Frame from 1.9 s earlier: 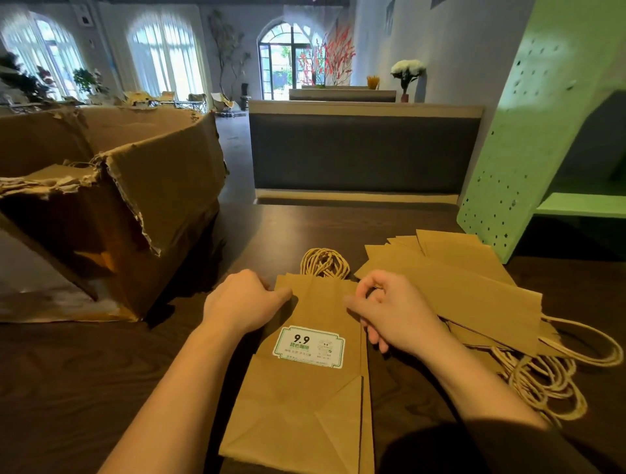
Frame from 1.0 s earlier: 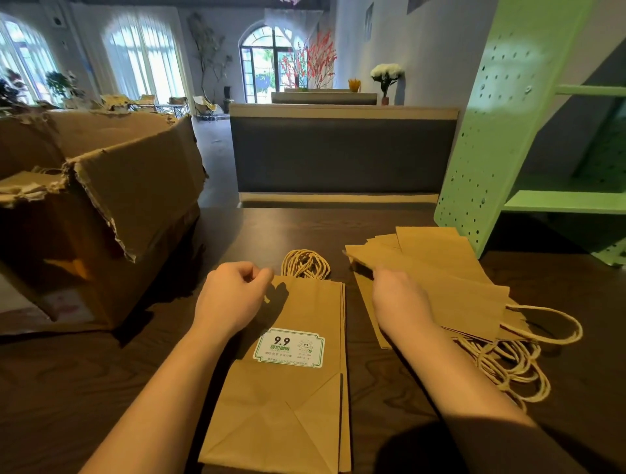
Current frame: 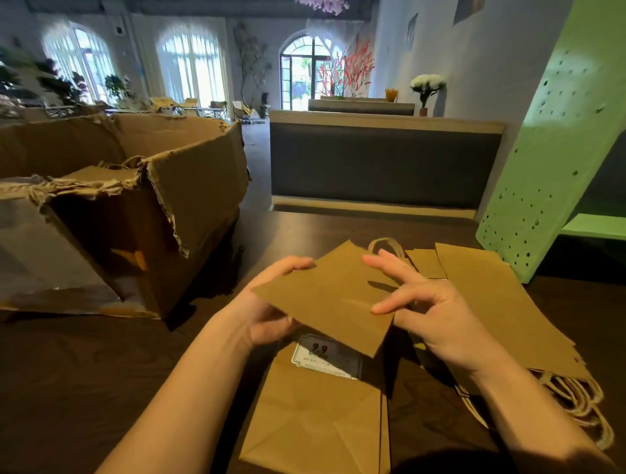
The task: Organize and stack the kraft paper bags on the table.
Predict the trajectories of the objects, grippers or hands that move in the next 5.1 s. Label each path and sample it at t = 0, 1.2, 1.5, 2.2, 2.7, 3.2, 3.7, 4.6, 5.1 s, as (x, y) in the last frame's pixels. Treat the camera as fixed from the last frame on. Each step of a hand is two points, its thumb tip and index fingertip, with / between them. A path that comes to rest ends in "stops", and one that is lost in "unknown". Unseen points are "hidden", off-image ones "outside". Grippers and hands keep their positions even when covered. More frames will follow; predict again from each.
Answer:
kraft paper bag: (333, 293) (330, 375) (335, 388) (335, 388) (335, 388) (335, 388) (335, 388) hidden hidden
kraft paper bag: (499, 305) (499, 305) (499, 305) (447, 249) (358, 279) (362, 262) (374, 294) (321, 386) (337, 374)
left hand: (314, 260)/(328, 277) (310, 297)/(290, 302) (337, 296)/(310, 311) (350, 303)/(336, 322) (303, 260)/(334, 261) (317, 258)/(353, 244) (317, 258)/(310, 231) (304, 279)/(308, 288) (301, 272)/(307, 263)
right hand: (381, 317)/(370, 317) (368, 315)/(370, 298) (436, 299)/(448, 283) (452, 276)/(439, 242) (416, 279)/(389, 277) (385, 274)/(378, 233) (383, 301)/(377, 269) (355, 317)/(358, 281) (365, 308)/(369, 269)

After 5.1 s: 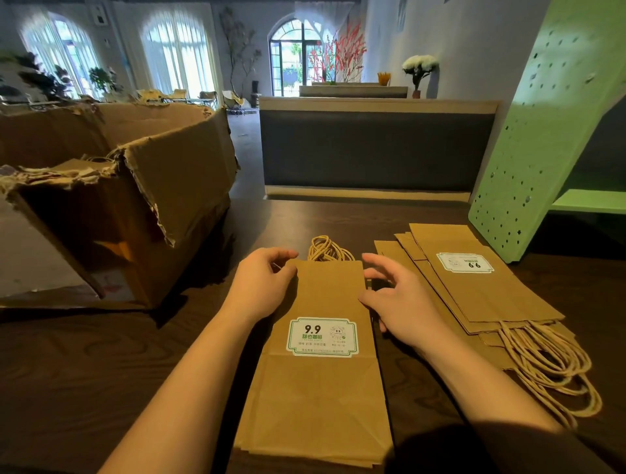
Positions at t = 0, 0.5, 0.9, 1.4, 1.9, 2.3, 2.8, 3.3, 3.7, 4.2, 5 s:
kraft paper bag: (475, 273) (475, 273) (475, 273) (499, 273) (448, 192) (393, 300) (320, 322) (327, 346) (317, 364) (321, 354) (322, 362)
kraft paper bag: hidden hidden hidden hidden hidden (470, 283) (470, 283) (470, 283) (470, 283) (470, 283) (483, 285)
left hand: (292, 257)/(298, 248) (304, 249)/(307, 241) (327, 265)/(335, 271) (330, 274)/(339, 281) (332, 282)/(341, 290) (331, 245)/(344, 257) (307, 228)/(340, 259) (301, 259)/(305, 249) (302, 267)/(307, 260) (304, 269)/(309, 257) (340, 295)/(349, 299)
right hand: (356, 291)/(360, 252) (429, 269)/(431, 255) (451, 302)/(453, 267) (453, 305)/(439, 264) (459, 237)/(455, 212) (391, 265)/(397, 251) (328, 298)/(322, 261) (366, 287)/(363, 255) (360, 282)/(360, 266) (357, 285)/(361, 251) (437, 283)/(433, 257)

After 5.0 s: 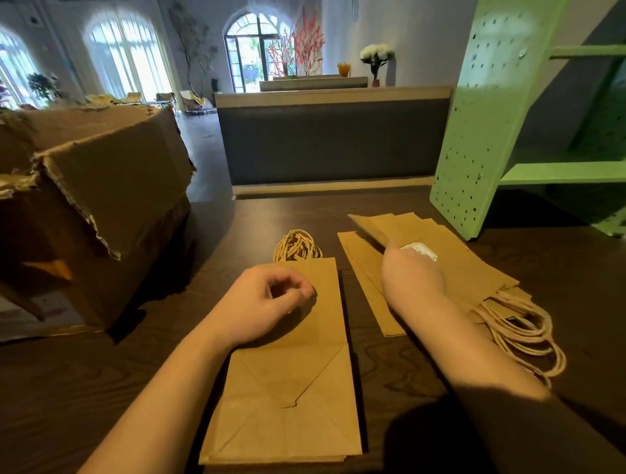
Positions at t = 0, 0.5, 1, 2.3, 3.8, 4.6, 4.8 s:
kraft paper bag: (440, 264) (285, 239) (314, 315) (286, 359) (292, 354) hidden hidden
kraft paper bag: hidden (425, 256) (425, 256) (425, 256) (279, 235) (293, 356) (290, 354)
left hand: (305, 290)/(314, 293) (232, 230)/(285, 251) (265, 255)/(275, 243) (275, 266)/(275, 253) (235, 226)/(281, 246) (272, 263)/(275, 249) (266, 256)/(267, 249)
right hand: (401, 267)/(395, 242) (348, 250)/(327, 237) (342, 264)/(339, 270) (325, 279)/(326, 235) (373, 229)/(353, 221) (330, 269)/(341, 238) (325, 277)/(333, 247)

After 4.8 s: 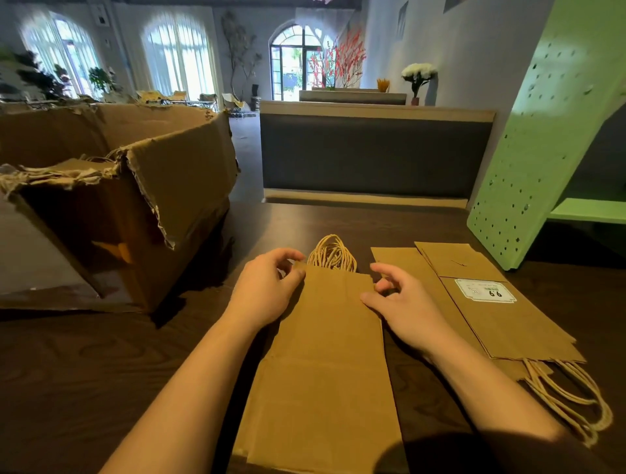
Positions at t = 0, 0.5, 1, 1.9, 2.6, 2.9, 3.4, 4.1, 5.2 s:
kraft paper bag: (494, 301) (494, 301) (491, 285) (353, 328) (314, 356) (314, 360) (314, 360) (314, 360) hidden
kraft paper bag: hidden hidden hidden (479, 285) (479, 285) (479, 285) (484, 284) (405, 187) (328, 341)
left hand: (304, 262)/(306, 255) (319, 263)/(324, 262) (348, 303)/(355, 307) (304, 255)/(314, 238) (311, 269)/(311, 248) (312, 259)/(315, 240) (339, 288)/(349, 293) (329, 264)/(344, 273) (317, 263)/(313, 230)
right hand: (360, 290)/(369, 261) (413, 268)/(411, 259) (460, 297)/(452, 282) (379, 290)/(360, 291) (355, 301)/(362, 254) (378, 276)/(377, 258) (459, 298)/(463, 255) (440, 236)/(444, 221) (371, 276)/(377, 247)

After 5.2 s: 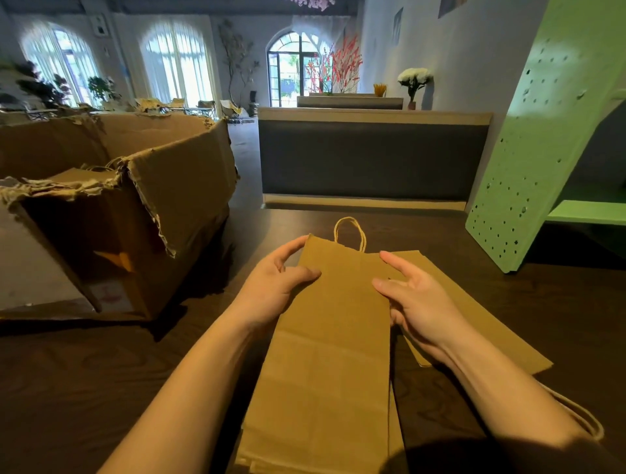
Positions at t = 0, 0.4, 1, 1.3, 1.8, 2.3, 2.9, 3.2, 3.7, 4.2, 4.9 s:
kraft paper bag: (331, 347) (327, 360) (329, 373) (329, 373) (329, 373) (329, 373) (329, 373) (329, 373) (329, 373) (329, 373) hidden
kraft paper bag: (469, 313) (469, 313) (469, 313) (469, 313) (473, 313) (424, 229) (348, 265) (345, 259) (384, 272) (335, 306) (320, 361)
left hand: (318, 269)/(313, 235) (299, 267)/(302, 252) (321, 273)/(329, 271) (342, 301)/(347, 301) (344, 301)/(356, 297) (348, 311)/(358, 302) (300, 248)/(331, 246) (305, 279)/(325, 239) (346, 294)/(364, 251) (288, 234)/(318, 247) (312, 269)/(307, 253)
right hand: (371, 281)/(377, 252) (361, 291)/(372, 259) (398, 280)/(399, 268) (390, 303)/(405, 276) (399, 331)/(400, 279) (435, 253)/(427, 231) (377, 277)/(360, 267) (408, 259)/(399, 225) (379, 269)/(354, 273) (355, 292)/(376, 236) (366, 293)/(372, 260)

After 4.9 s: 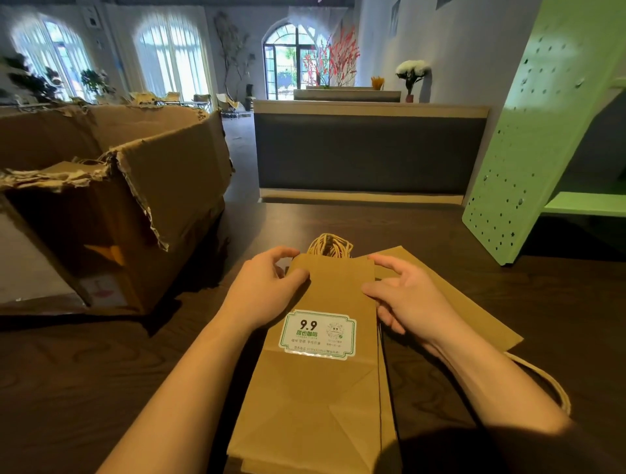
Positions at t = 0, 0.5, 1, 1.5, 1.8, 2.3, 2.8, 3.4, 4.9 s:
kraft paper bag: (455, 301) (455, 301) (452, 305) (466, 302) (476, 309) (408, 201) (313, 307) (320, 348) (315, 347)
left hand: (307, 262)/(302, 246) (305, 258)/(301, 253) (309, 254)/(312, 254) (336, 290)/(341, 294) (335, 291)/(341, 292) (330, 279)/(337, 284) (295, 247)/(305, 226) (303, 258)/(303, 243) (269, 256)/(279, 262)
right hand: (361, 286)/(367, 253) (358, 282)/(352, 256) (388, 298)/(400, 265) (403, 307)/(414, 267) (421, 324)/(408, 280) (436, 225)/(435, 206) (366, 291)/(357, 300) (365, 268)/(368, 241) (367, 259)/(363, 248)

